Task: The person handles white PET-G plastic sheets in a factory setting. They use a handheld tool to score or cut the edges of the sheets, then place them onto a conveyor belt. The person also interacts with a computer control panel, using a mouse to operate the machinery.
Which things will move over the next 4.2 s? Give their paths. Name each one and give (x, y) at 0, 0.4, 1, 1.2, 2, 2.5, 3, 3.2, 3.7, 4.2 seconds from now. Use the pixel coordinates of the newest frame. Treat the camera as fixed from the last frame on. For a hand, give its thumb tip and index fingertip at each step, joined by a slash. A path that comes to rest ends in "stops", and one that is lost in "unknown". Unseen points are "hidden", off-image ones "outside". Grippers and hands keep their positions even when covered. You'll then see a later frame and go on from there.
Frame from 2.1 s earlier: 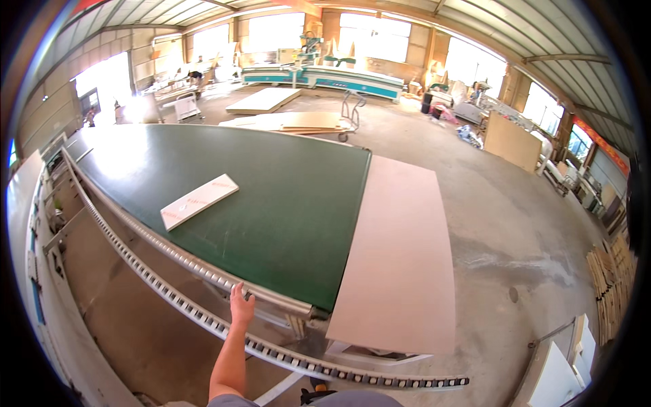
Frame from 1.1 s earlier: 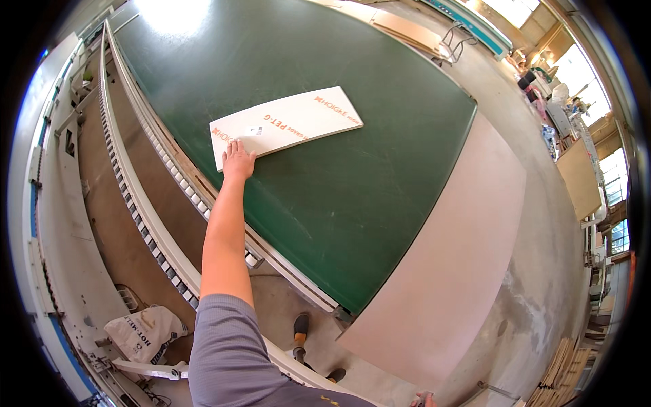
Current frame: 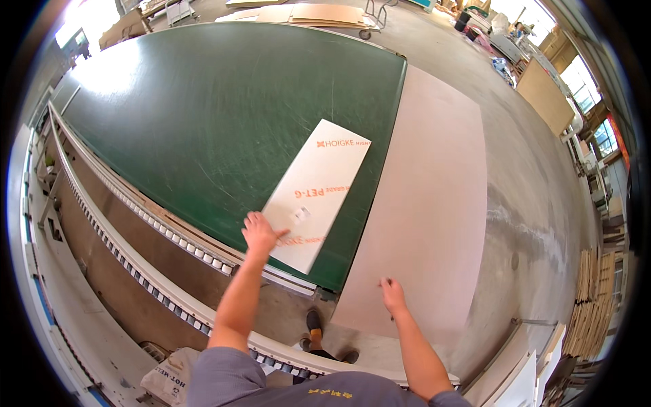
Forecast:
white PET-G panel with orange print: (314, 194) (376, 232) (442, 374) (428, 399) outside outside outside outside outside outside
black-handled metal scraper tool: (389, 300) (402, 295) (411, 373) (462, 371) outside (296, 402) (296, 396) (308, 388) (320, 382) (290, 387)
left hand: (286, 233)/(258, 215) (345, 280)/(331, 261) (369, 346)/(367, 324) (335, 397)/(336, 370) outside outside outside outside outside outside
right hand: (383, 280)/(381, 286) (391, 275)/(390, 281) (399, 361)/(396, 364) (471, 351)/(462, 352) outside outside/(279, 406) (294, 406)/(288, 401) (307, 399)/(300, 393) (317, 393)/(311, 389) (294, 400)/(291, 396)

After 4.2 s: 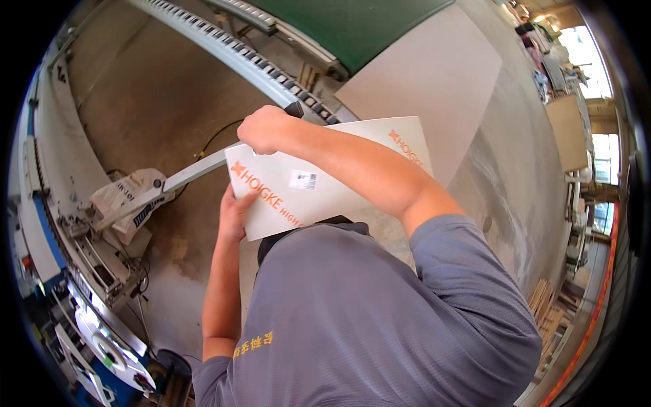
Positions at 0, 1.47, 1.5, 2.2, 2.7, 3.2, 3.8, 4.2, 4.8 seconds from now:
white PET-G panel with orange print: (331, 179) (335, 173) (336, 174) (328, 178) (328, 175) (329, 176) (350, 159) (247, 137) (131, 293)
black-handled metal scraper tool: (275, 118) (428, 115) (441, 116) (426, 144) (447, 149) (437, 141) (428, 152) (405, 106) (153, 246)
left hand: (256, 190)/(253, 177) (243, 191)/(239, 178) (243, 191)/(239, 178) (234, 194)/(229, 181) (232, 185)/(229, 175) (233, 188)/(228, 175) (228, 188)/(230, 183) (123, 293)/(125, 230) (145, 308)/(141, 300)
right hand: (269, 142)/(266, 140) (416, 127)/(414, 123) (429, 127)/(427, 124) (419, 147)/(416, 144) (437, 133)/(426, 132) (424, 133)/(416, 133) (416, 132)/(411, 140) (398, 81)/(391, 87) (142, 252)/(146, 252)

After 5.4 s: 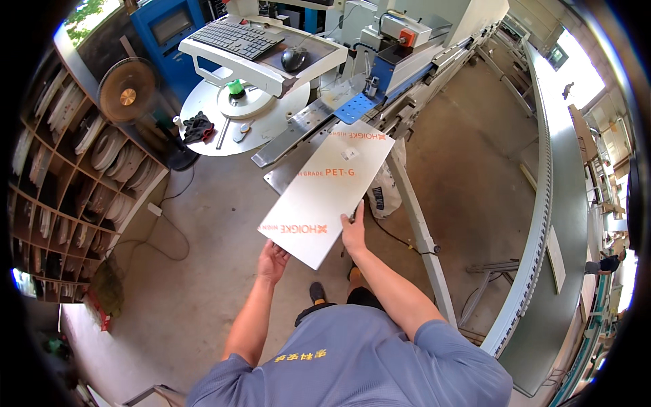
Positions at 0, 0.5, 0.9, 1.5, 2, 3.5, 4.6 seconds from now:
white PET-G panel with orange print: (328, 190) (339, 144) (357, 135) (391, 119) (455, 117) hidden hidden
white PET-G panel with orange print: (555, 259) (555, 259) (555, 259) (555, 259) (555, 259) (444, 370) (410, 372)
black-handled metal scraper tool: (352, 218) (348, 189) (369, 171) (414, 312) (470, 377) outside (472, 337)
left hand: (272, 240)/(281, 233) (314, 228)/(289, 202) (334, 203)/(317, 174) (355, 158)/(344, 132) (403, 189)/(404, 173) (475, 372)/(475, 370) (438, 343)/(441, 334)
right hand: (342, 216)/(360, 201) (338, 189)/(363, 175) (361, 169)/(381, 156) (410, 297)/(408, 309) (493, 367)/(486, 364) outside/(455, 404) (464, 329)/(467, 323)

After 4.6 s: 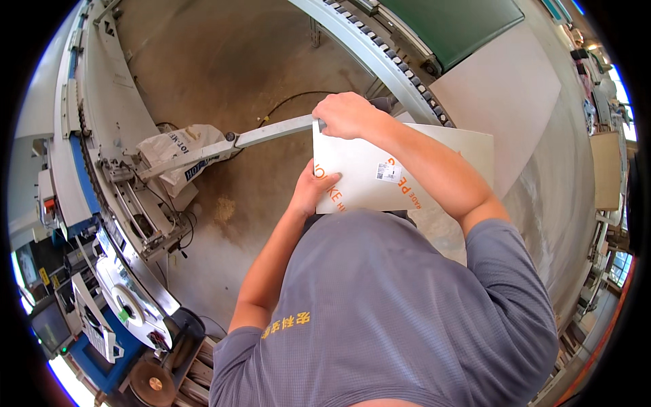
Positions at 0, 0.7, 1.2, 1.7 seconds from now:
white PET-G panel with orange print: (403, 171) (398, 165) (408, 166) (416, 168)
black-handled metal scraper tool: (354, 113) (428, 109) (390, 106) (531, 152)
left hand: (338, 175)/(333, 159) (339, 174)/(333, 158) (325, 171)/(323, 157) (327, 170)/(325, 157)
right hand: (331, 130)/(326, 120) (416, 121)/(411, 118) (375, 120)/(373, 121) (520, 163)/(519, 159)

